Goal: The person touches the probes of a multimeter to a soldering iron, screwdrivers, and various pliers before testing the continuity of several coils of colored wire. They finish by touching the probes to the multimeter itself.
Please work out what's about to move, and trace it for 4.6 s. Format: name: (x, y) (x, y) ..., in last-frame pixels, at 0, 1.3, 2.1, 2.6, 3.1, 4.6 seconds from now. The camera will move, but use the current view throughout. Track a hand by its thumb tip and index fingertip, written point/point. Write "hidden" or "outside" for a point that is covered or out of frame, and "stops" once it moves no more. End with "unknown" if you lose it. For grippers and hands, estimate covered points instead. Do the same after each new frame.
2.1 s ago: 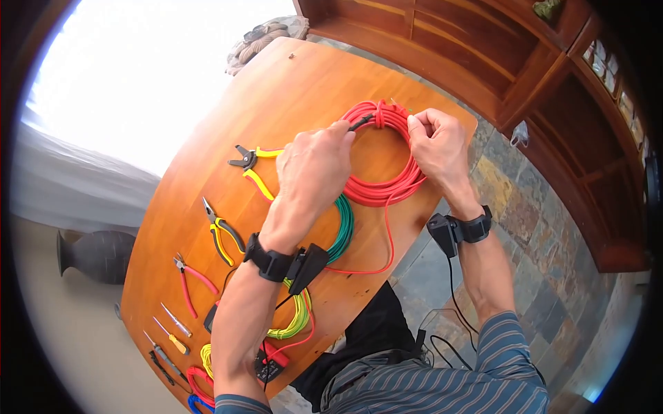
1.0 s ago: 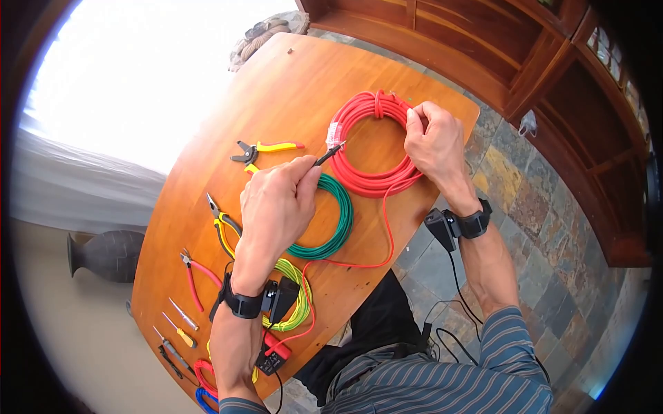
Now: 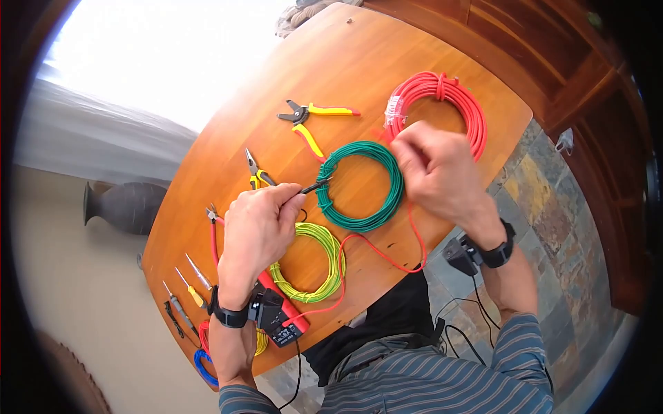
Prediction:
black multimeter probe: (309, 189) (308, 208) (304, 198) (304, 198) (304, 196) (313, 205)
red multimeter probe: (392, 141) (359, 175) (359, 175) (359, 175) (359, 175) hidden
left hand: (299, 197)/(297, 194) (298, 219)/(297, 210) (297, 209)/(296, 201) (298, 208)/(296, 200) (297, 206)/(294, 200) (307, 214)/(305, 206)
right hand: (404, 139)/(407, 141) (368, 180)/(374, 179) (370, 180)/(375, 180) unknown

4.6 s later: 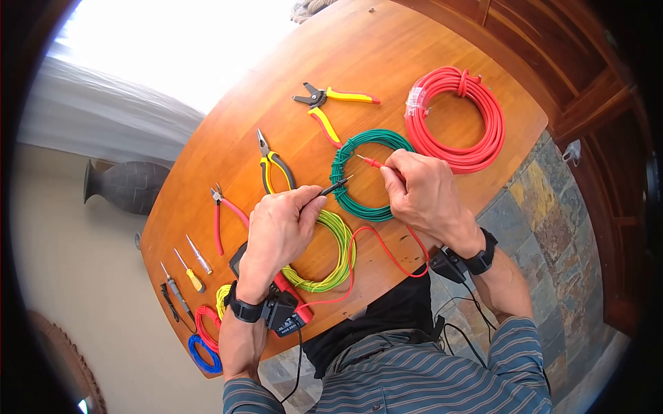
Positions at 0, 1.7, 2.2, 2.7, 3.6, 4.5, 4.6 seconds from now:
black multimeter probe: (327, 190) (318, 186) (318, 185) (319, 184) (322, 198) (173, 267) (156, 281)
left hand: (321, 199)/(318, 191) (312, 196)/(309, 193) (311, 194)/(309, 191) (313, 194)/(311, 188) (310, 206)/(309, 197) (173, 282)/(172, 269) (158, 296)/(156, 283)

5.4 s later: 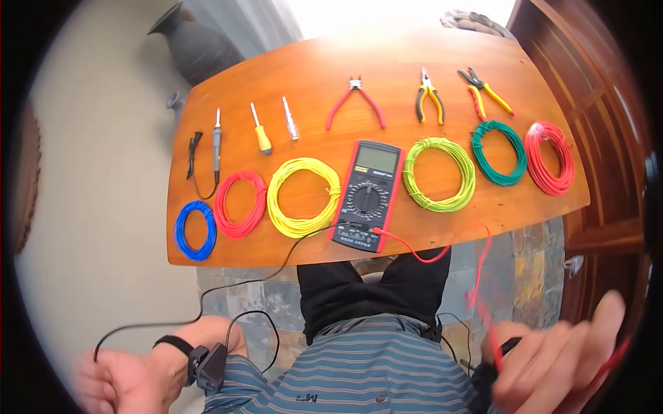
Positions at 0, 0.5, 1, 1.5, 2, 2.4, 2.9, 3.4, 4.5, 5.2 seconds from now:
black multimeter probe: (171, 256) (101, 372) (229, 231) (403, 167) (477, 134) (480, 129) (468, 128) (407, 149) (252, 162) (238, 202)
red multimeter probe: hidden hidden (608, 348) (525, 141) (506, 133) (506, 133) (505, 135) (444, 154) (449, 157) (338, 192)

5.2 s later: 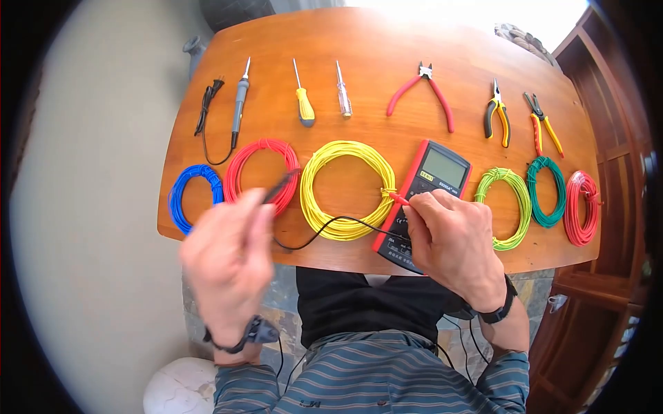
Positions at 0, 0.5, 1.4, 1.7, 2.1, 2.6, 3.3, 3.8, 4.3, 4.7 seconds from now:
black multimeter probe: (276, 191) (306, 182) (306, 178) (307, 180) (277, 184) (221, 203) (224, 215) stops
red multimeter probe: (402, 201) (395, 199) (398, 199) (399, 199) (388, 192) (317, 190) (310, 182) stops
left hand: (254, 208)/(248, 190) (303, 192)/(297, 183) (303, 188)/(297, 185) (301, 189)/(296, 184) (273, 195)/(267, 189) (217, 212)/(212, 209) (222, 225)/(220, 225) stops
right hand: (411, 210)/(423, 217) (403, 212)/(414, 218) (404, 213)/(415, 219) (404, 211)/(416, 220) (395, 205)/(405, 207) (324, 198)/(334, 198) (318, 190)/(331, 193) (317, 191)/(329, 196) stops

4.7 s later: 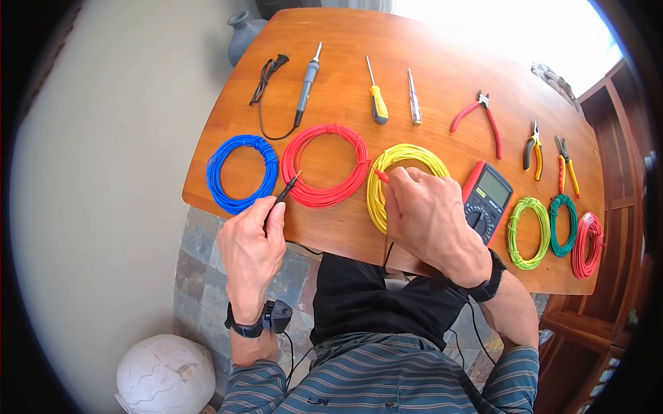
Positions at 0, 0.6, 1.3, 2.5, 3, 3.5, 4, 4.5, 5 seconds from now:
black multimeter probe: (283, 195) (282, 195) (285, 197) (299, 203) (303, 205) (305, 205) stops
left hand: (280, 205)/(274, 202) (281, 206)/(274, 203) (285, 210)/(277, 207) (301, 214)/(293, 209) (305, 215)/(296, 212) (307, 213)/(298, 212) (307, 213)/(295, 217) (310, 212)/(296, 213) (311, 209)/(296, 211)

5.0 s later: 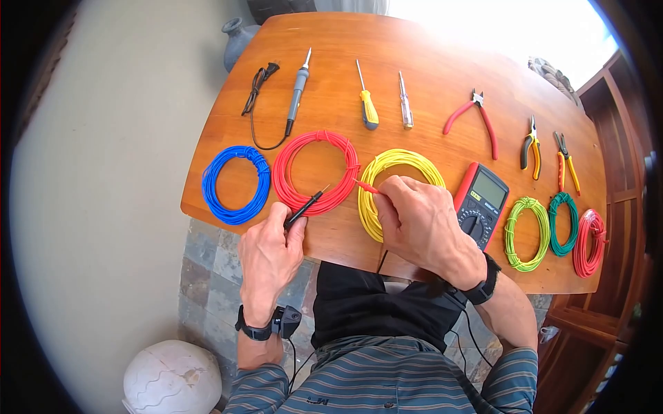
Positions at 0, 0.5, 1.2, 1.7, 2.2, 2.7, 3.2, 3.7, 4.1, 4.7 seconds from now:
black multimeter probe: (301, 211) (303, 211) (303, 210) (303, 209) (302, 209) (303, 209) (303, 209) (301, 208) (302, 209) (306, 177)
red multimeter probe: (371, 188) (374, 188) (378, 187) (378, 188) (377, 190) (376, 190) (377, 189) (377, 184) (377, 177) (379, 170)
left hand: (303, 218)/(289, 221) (303, 218)/(289, 221) (303, 218)/(288, 222) (303, 218)/(288, 222) (304, 219)/(288, 223) (303, 220)/(288, 220) (303, 220)/(287, 220) (301, 217)/(287, 221) (307, 219)/(296, 223) (307, 189)/(295, 191)
right hand: (381, 200)/(387, 200) (383, 197)/(395, 201) (385, 195)/(398, 200) (387, 198)/(395, 199) (387, 201)/(392, 200) (387, 201)/(392, 200) (384, 197)/(397, 202) (389, 195)/(397, 198) (388, 188)/(401, 193) (390, 186)/(401, 186)

